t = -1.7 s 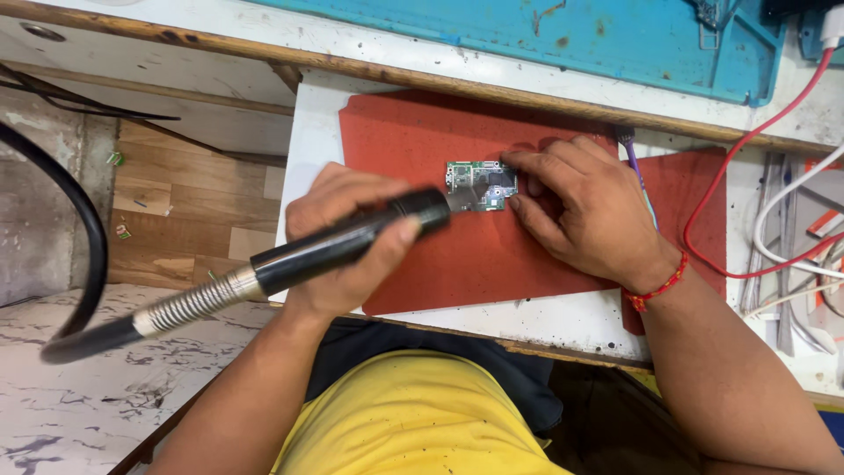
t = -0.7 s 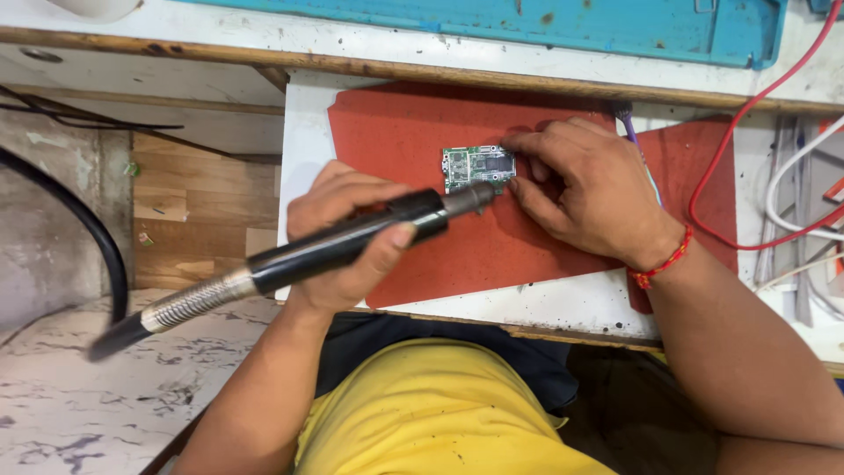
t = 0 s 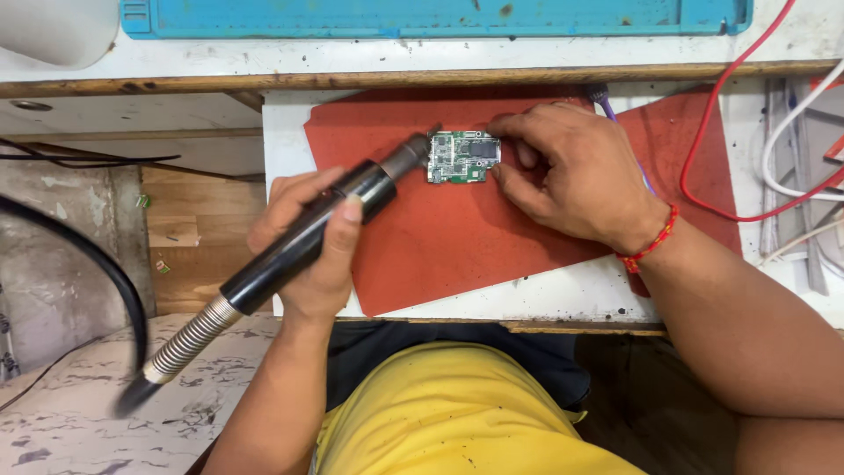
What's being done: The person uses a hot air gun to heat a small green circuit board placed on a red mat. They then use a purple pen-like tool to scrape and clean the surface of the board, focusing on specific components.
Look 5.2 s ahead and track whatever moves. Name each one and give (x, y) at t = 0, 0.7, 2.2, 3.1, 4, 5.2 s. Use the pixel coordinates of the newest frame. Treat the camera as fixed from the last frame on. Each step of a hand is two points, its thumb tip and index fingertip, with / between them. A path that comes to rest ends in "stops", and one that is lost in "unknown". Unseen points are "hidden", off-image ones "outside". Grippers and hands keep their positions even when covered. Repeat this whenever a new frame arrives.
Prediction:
black hot air gun: (306, 239) (302, 269) (324, 269) (301, 268) (295, 273) (295, 273)
small green circuit board: (463, 157) (464, 160) (469, 183) (466, 178) (470, 174) (482, 169)
left hand: (364, 217)/(348, 188) (368, 233)/(353, 201) (376, 232)/(362, 195) (376, 226)/(360, 196) (366, 227)/(346, 195) (364, 228)/(351, 202)
right hand: (498, 170)/(492, 133) (504, 172)/(497, 136) (510, 189)/(496, 150) (506, 186)/(492, 145) (512, 182)/(499, 142) (516, 194)/(496, 136)

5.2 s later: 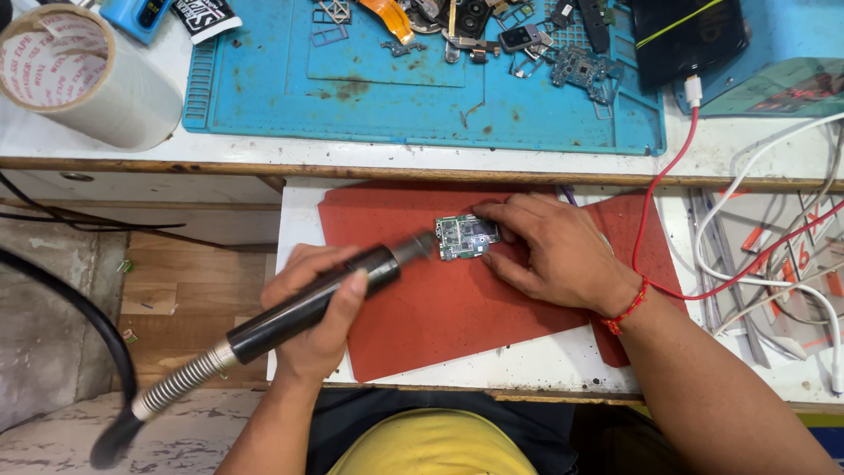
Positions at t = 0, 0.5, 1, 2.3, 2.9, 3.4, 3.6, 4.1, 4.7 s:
black hot air gun: (311, 306) (313, 306) (326, 313) outside outside outside stops
small green circuit board: (466, 236) (466, 237) (466, 237) (457, 231) (457, 231) (457, 231) (457, 231) (447, 244) (445, 236)
purple cleaning brush: (578, 206) (578, 206) (578, 206) (578, 206) (578, 206) (578, 206) (578, 206) (509, 252) (474, 272)
left hand: (364, 278)/(353, 255) (362, 284)/(361, 261) (387, 302)/(378, 269) outside outside (308, 232)/(268, 198) (447, 280)/(432, 215) (453, 274)/(431, 225) (448, 272)/(425, 229)
right hand: (493, 258)/(478, 210) (495, 259)/(478, 211) (494, 259)/(479, 211) (493, 247)/(534, 171) (483, 267)/(496, 196) (552, 216)/(569, 195) (603, 264)/(627, 232) (543, 313)/(520, 255) (506, 317)/(476, 270)

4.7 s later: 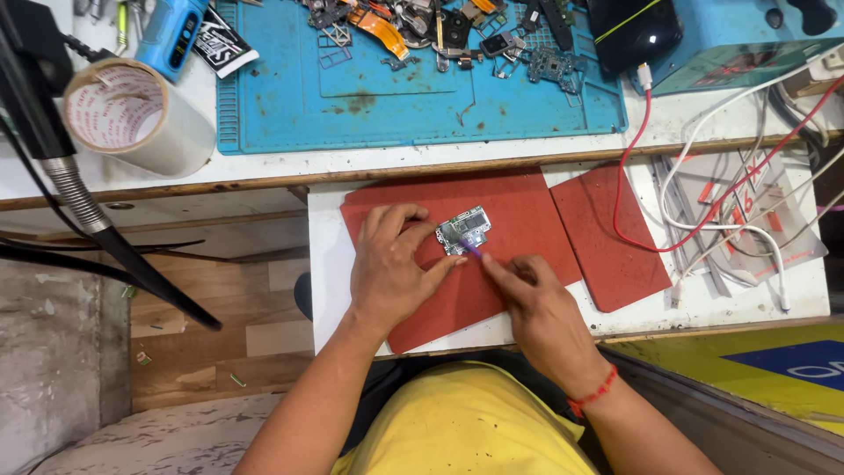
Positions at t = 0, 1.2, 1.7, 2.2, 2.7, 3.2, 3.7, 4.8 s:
small green circuit board: (463, 230) (479, 219) (468, 222) (477, 229) (478, 227) (473, 230) (463, 240) (466, 238)
purple cleaning brush: (484, 259) (501, 236) (472, 239) (509, 235) (498, 256) (505, 248) (508, 231) (509, 247)
left hand: (459, 262)/(435, 227) (463, 256)/(437, 217) (456, 262)/(433, 215) (478, 254)/(462, 209) (466, 254)/(448, 215) (462, 257)/(442, 225) (459, 266)/(436, 236) (470, 267)/(444, 230)
right hand: (514, 294)/(484, 257) (539, 279)/(498, 245) (511, 292)/(481, 255) (543, 299)/(518, 253) (542, 297)/(514, 255) (529, 307)/(503, 262) (531, 292)/(500, 249) (528, 285)/(501, 245)

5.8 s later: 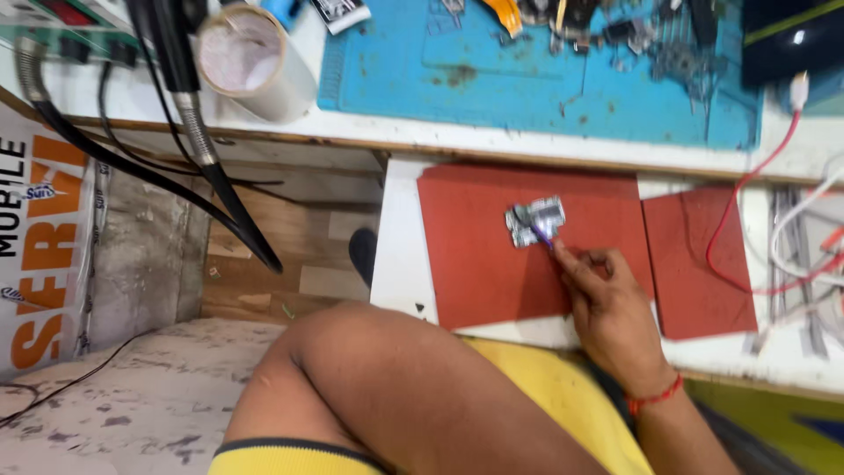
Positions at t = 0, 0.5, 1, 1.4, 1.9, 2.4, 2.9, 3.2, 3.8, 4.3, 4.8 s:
small green circuit board: (534, 220) (520, 209) (515, 224) (514, 218) (505, 226) stops
purple cleaning brush: (549, 243) (537, 233) (530, 263) (520, 251) (542, 236) (522, 256) (545, 240) (540, 252) (543, 224) (530, 236) (530, 270)
left hand: (633, 448)/(637, 377) (514, 253)/(496, 199) (507, 262)/(478, 210) (502, 255)/(478, 214) (499, 260)/(472, 221) (497, 260)/(474, 222) (499, 258)/(476, 222) (498, 260)/(474, 225) (500, 258)/(473, 218) stops
right hand: (575, 279)/(557, 243) (570, 277)/(540, 231) (568, 304)/(535, 250) (563, 301)/(533, 254) (569, 304)/(536, 247) (565, 299)/(535, 246) (571, 301)/(544, 245) (571, 304)/(547, 251) (577, 279)/(533, 237) (572, 280)/(543, 234) (568, 305)/(533, 255)

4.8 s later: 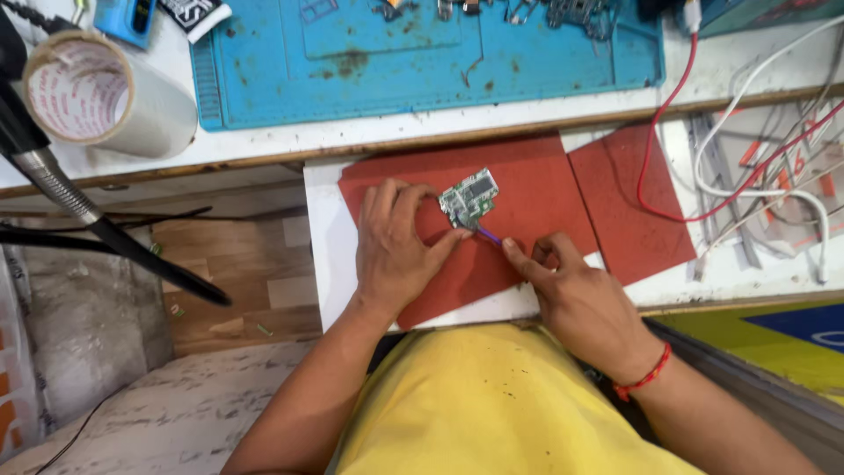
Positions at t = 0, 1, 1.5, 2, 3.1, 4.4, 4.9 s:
purple cleaning brush: (498, 241) (483, 227) (497, 205) (503, 210) (498, 219) (488, 223) (513, 198)
right hand: (539, 270)/(500, 226) (544, 264)/(501, 220) (534, 252)/(496, 211) (540, 259)/(507, 214) (539, 262)/(507, 212) (531, 258)/(491, 216) (546, 256)/(508, 211)

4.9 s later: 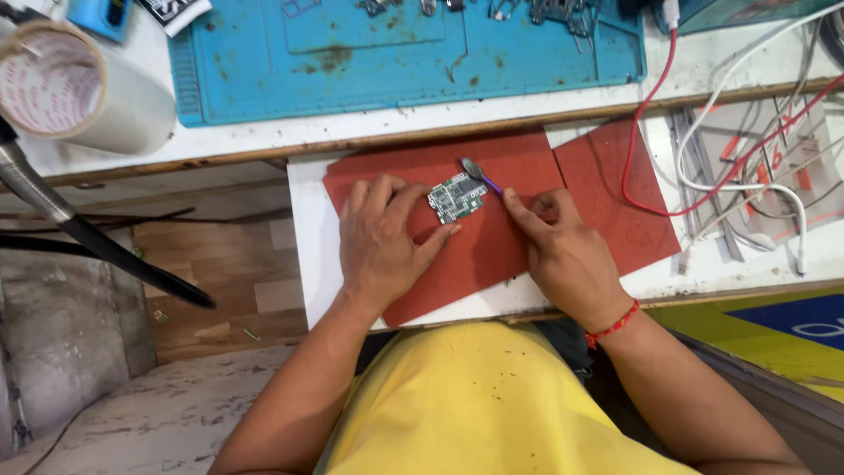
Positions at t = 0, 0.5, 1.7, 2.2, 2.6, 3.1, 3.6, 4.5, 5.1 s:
purple cleaning brush: (500, 191) (474, 221) (491, 204) (463, 214) (493, 203) (497, 196) (489, 235) (500, 187) (473, 222)
right hand: (532, 249)/(495, 204) (524, 254)/(487, 208) (526, 257)/(484, 215) (513, 264)/(475, 224) (532, 252)/(497, 210) (532, 250)/(495, 205) (526, 272)/(492, 227) (534, 241)/(493, 198) (517, 254)/(482, 215)

